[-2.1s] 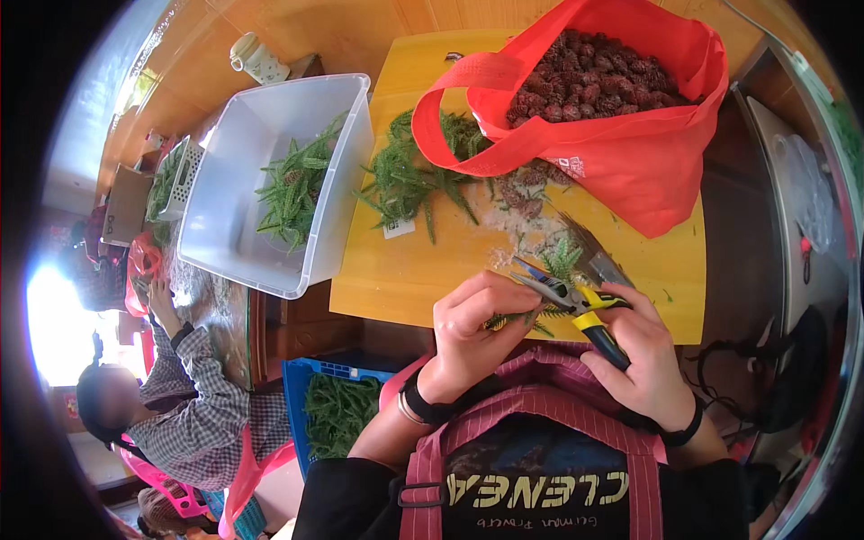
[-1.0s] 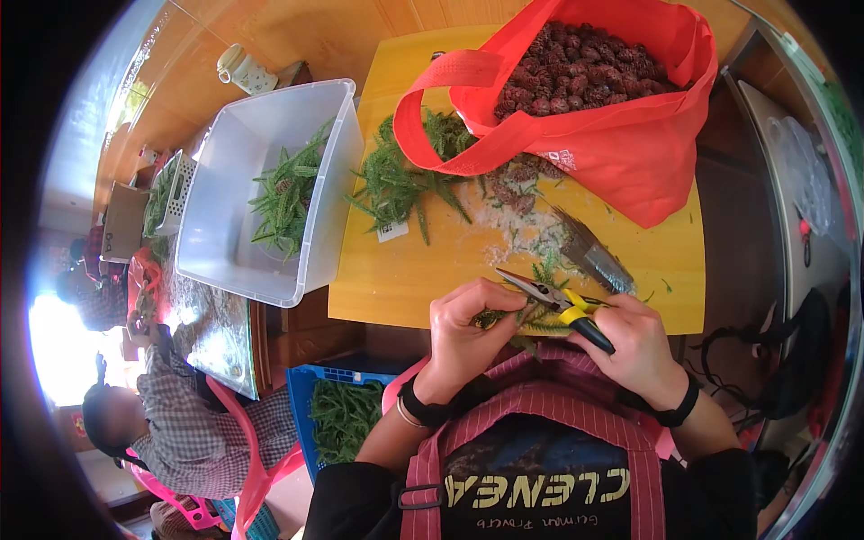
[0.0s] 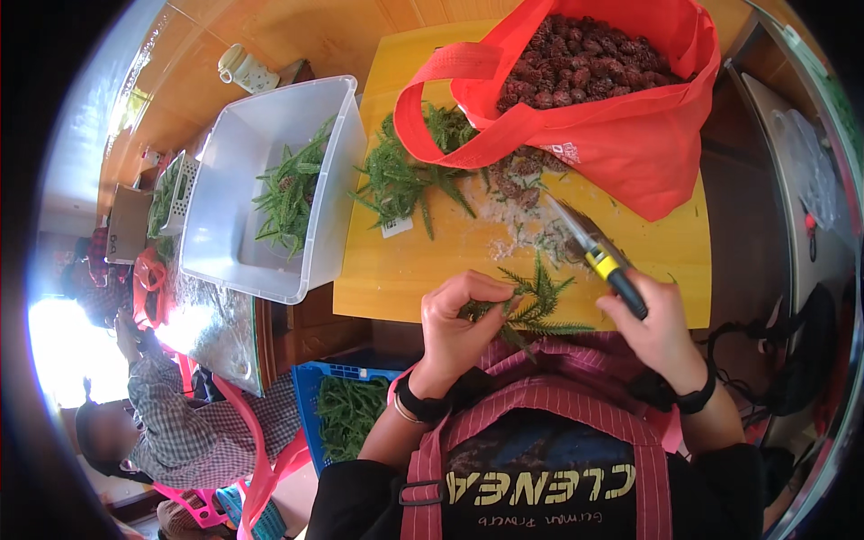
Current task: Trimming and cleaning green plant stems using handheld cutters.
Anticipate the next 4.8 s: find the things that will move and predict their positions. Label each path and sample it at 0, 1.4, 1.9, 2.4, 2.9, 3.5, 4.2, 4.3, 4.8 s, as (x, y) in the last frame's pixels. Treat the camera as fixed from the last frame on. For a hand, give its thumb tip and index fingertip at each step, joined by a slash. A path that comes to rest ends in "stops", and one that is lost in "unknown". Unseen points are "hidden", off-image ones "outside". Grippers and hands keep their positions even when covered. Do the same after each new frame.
yellow and black needle-nose pliers: (598, 256) (644, 230) stops
small green sprig wreath: (527, 305) (444, 244) stops
small brown pine cone: hidden hidden (519, 199) (549, 255) (552, 269) (553, 279) (557, 289) (558, 288) (563, 280)
left hand: (512, 302)/(500, 298) (534, 216)/(533, 197) (529, 208)/(527, 177) (541, 271)/(528, 246) (553, 293)/(547, 246) (567, 310)/(544, 262) (568, 328)/(547, 265) (565, 323)/(554, 269) (551, 279)/(555, 263)
right hand: (603, 305)/(613, 296) (571, 290)/(570, 281) (612, 273)/(615, 264) (585, 282)/(592, 275) (585, 277)/(589, 269) (585, 286)/(586, 278) (584, 288)/(587, 281) (586, 288)/(589, 281) (583, 293)/(591, 289)

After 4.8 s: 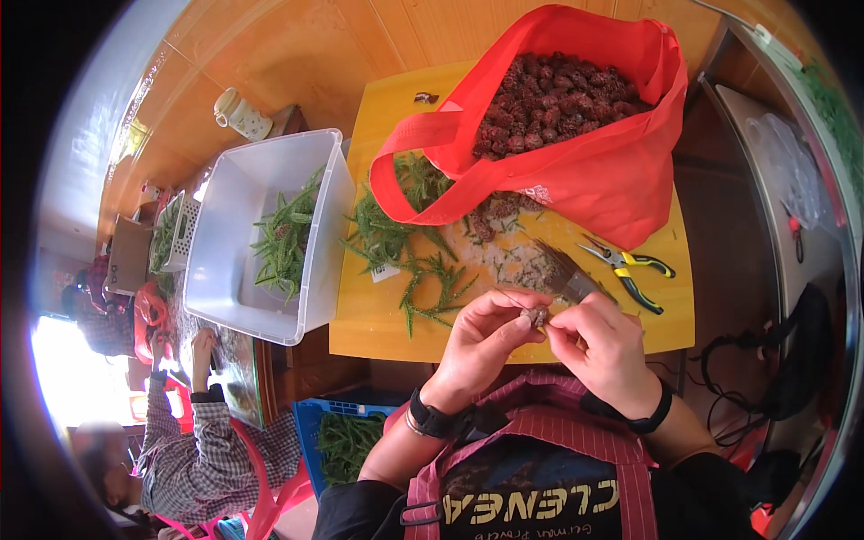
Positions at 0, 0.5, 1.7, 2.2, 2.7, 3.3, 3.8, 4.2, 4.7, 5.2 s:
small brown pine cone: (536, 319) (528, 315) (536, 319) (533, 327) (538, 334) (546, 343) (550, 337) (539, 334) (539, 347) (546, 353)
thin piece of wire: hidden hidden (549, 325) (549, 319) hidden hidden (567, 338) (566, 331) stops
left hand: (525, 318)/(528, 303) (506, 307)/(514, 302) (520, 320)/(523, 310) (515, 318)/(524, 310) (524, 333)/(529, 319) (549, 348)/(552, 335) (550, 344)/(548, 327) (529, 330)/(530, 318) (529, 345)/(531, 334) (540, 357)/(541, 341)
right hand: (557, 328)/(563, 325) (551, 331)/(551, 327) (550, 333)/(554, 324) (563, 325)/(562, 315) (560, 338)/(548, 312) (571, 352)/(526, 317) (583, 341)/(564, 310) (578, 341)/(583, 307) (553, 351)/(547, 317) (562, 360)/(564, 341)

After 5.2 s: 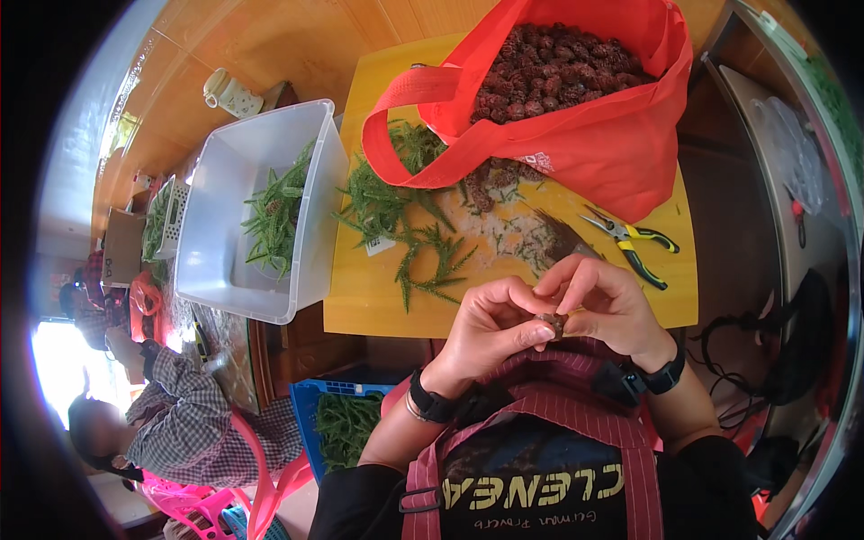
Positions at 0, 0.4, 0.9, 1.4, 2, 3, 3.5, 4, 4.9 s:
yellow and black needle-nose pliers: (624, 234) (624, 234) (624, 234) (623, 232) (645, 262) (599, 293) (598, 292) (599, 290) (603, 285)
small brown pine cone: (551, 325) (549, 319) (542, 305) (535, 291) (519, 290) (525, 289) (523, 272) stops
left hand: (545, 329)/(545, 312) (545, 328)/(545, 307) (551, 311)/(547, 299) (519, 285)/(525, 274) (505, 285)/(506, 273) (511, 294)/(508, 277) (523, 289)/(514, 274) (522, 277)/(516, 270) (516, 272)/(510, 252)
right hand: (568, 333)/(570, 313) (558, 326)/(574, 316) (560, 303)/(574, 298) (642, 278)/(650, 254) (655, 290)/(662, 285) (609, 330)/(636, 317) (598, 328)/(627, 314) (601, 326)/(627, 312) (610, 319)/(634, 308)

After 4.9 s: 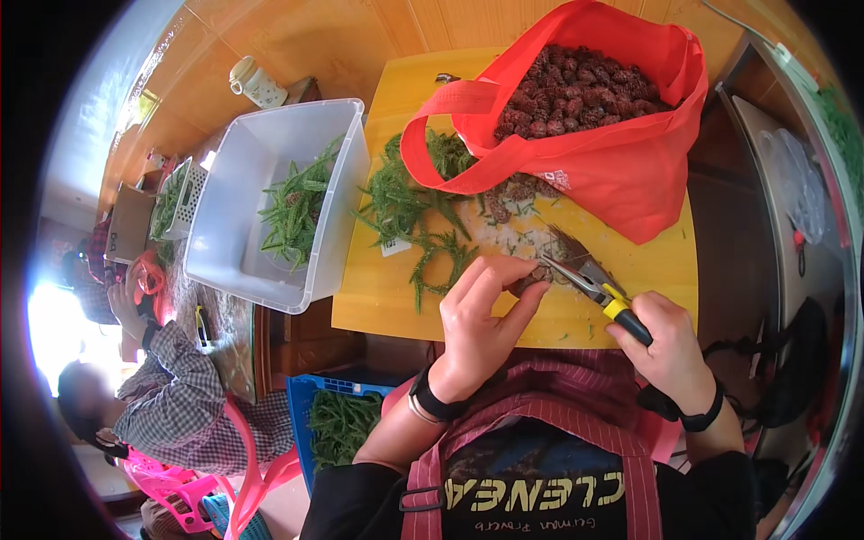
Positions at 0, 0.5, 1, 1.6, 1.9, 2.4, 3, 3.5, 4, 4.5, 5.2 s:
yellow and black needle-nose pliers: (609, 300) (649, 273) (640, 265) stops
small green sprig wreath: (440, 266) (440, 266) (440, 266) (440, 251) (496, 287) (503, 295) (502, 301) (512, 292) stops
small brown pine cone: (536, 277) (553, 291) (568, 304) (560, 296) hidden hidden hidden (559, 322) (543, 303) stops
left hand: (529, 281)/(526, 262) (545, 291)/(542, 262) (561, 312)/(560, 295) (450, 279)/(439, 264) (473, 289)/(482, 273) (533, 326)/(509, 285) (497, 289)/(493, 279) (500, 288)/(490, 281) (525, 303)/(517, 292) (521, 300)/(519, 287) (517, 300)/(515, 287)
right hand: (613, 333)/(637, 322) (659, 307)/(671, 294) (578, 300)/(561, 281) (569, 285)/(551, 285) (557, 288)/(541, 293) (545, 309)/(541, 314) (554, 304)/(547, 311) (559, 331)/(557, 297) (548, 312)/(555, 255) (548, 307)/(535, 258) (543, 308)/(540, 267)

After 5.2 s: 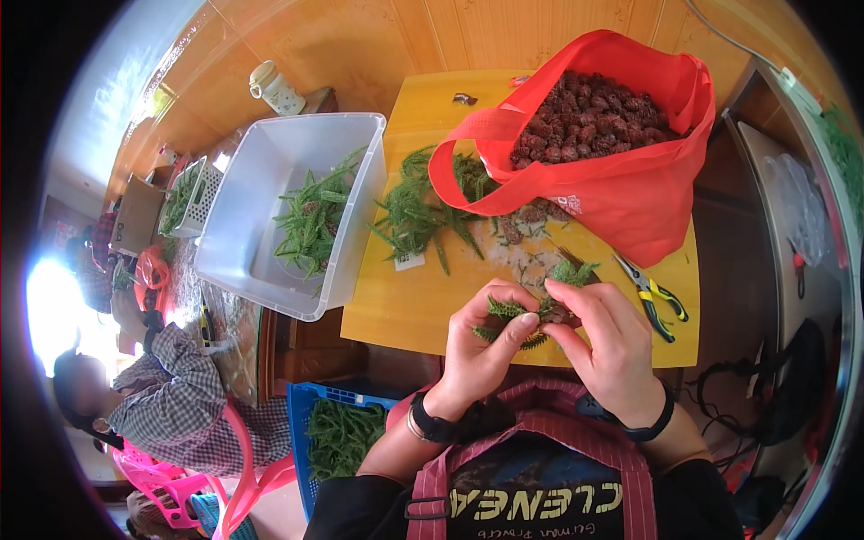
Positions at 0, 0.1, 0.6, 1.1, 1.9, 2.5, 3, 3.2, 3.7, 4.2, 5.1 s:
yellow and black needle-nose pliers: (645, 286) (645, 286) (645, 286) (645, 286) (645, 286) (645, 286) (645, 286) (645, 286) (645, 286) (645, 288) (642, 345)
small green sprig wreath: (535, 310) (534, 310) (536, 307) (539, 320) (551, 358) (557, 356) (560, 343) (563, 348) (566, 356) (556, 358) (540, 387)
small brown pine cone: (556, 315) (557, 314) (554, 312) hidden hidden hidden hidden hidden hidden (550, 358) (532, 384)
thin piece of wire: hidden hidden hidden (529, 290) hidden hidden hidden hidden (587, 319) hidden hidden
left hand: (532, 317)/(530, 305) (533, 318)/(531, 306) (545, 328)/(533, 302) (539, 336)/(533, 312) (553, 371)/(564, 349) (548, 357)/(564, 340) (545, 352)/(562, 330) (551, 356)/(567, 336) (559, 358)/(575, 341) (550, 370)/(535, 337) (521, 371)/(524, 349)
right hand: (556, 325)/(557, 287) (555, 327)/(556, 289) (556, 324)/(557, 288) (579, 338)/(563, 293) (580, 365)/(581, 333) (580, 341)/(596, 331) (586, 342)/(597, 337) (593, 344)/(602, 338) (586, 356)/(590, 336) (655, 322)/(661, 296) (645, 376)/(649, 362)

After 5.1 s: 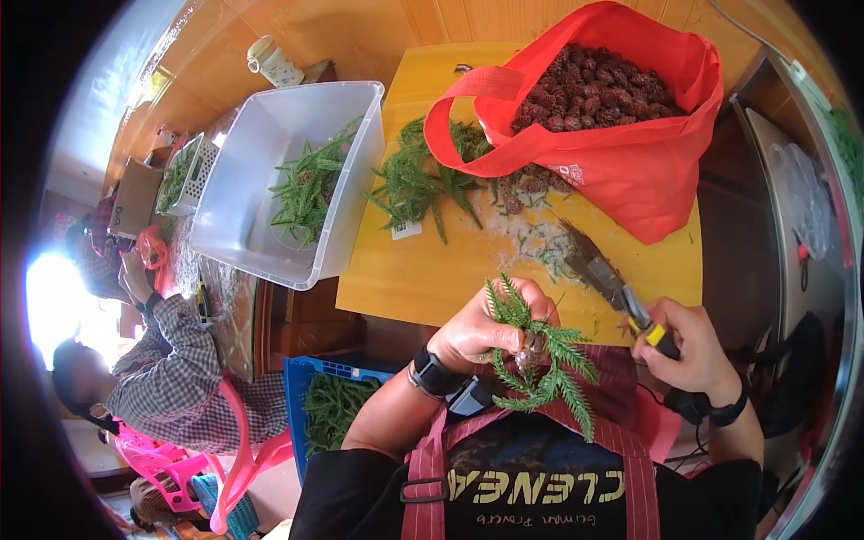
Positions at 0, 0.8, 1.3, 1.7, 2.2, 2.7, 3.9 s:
yellow and black needle-nose pliers: (644, 321) (629, 318) (619, 323) (619, 324) (628, 283) (603, 269) (636, 267)
small green sprig wreath: (537, 360) (536, 366) (539, 367) (538, 369) (548, 307) (561, 247) (562, 345)
small brown pine cone: (529, 356) (530, 362) (535, 365) (534, 364) (544, 310) hidden (569, 336)
left hand: (517, 342)/(521, 319) (519, 352)/(534, 328) (530, 353)/(550, 326) (528, 352)/(548, 326) (552, 304)/(548, 279) (536, 262)/(550, 236) (569, 343)/(571, 319)
right hand: (647, 354)/(651, 340) (640, 341)/(654, 323) (634, 343)/(644, 322) (631, 345)/(637, 321) (646, 307)/(654, 286) (618, 302)/(633, 285) (597, 324)/(604, 307)

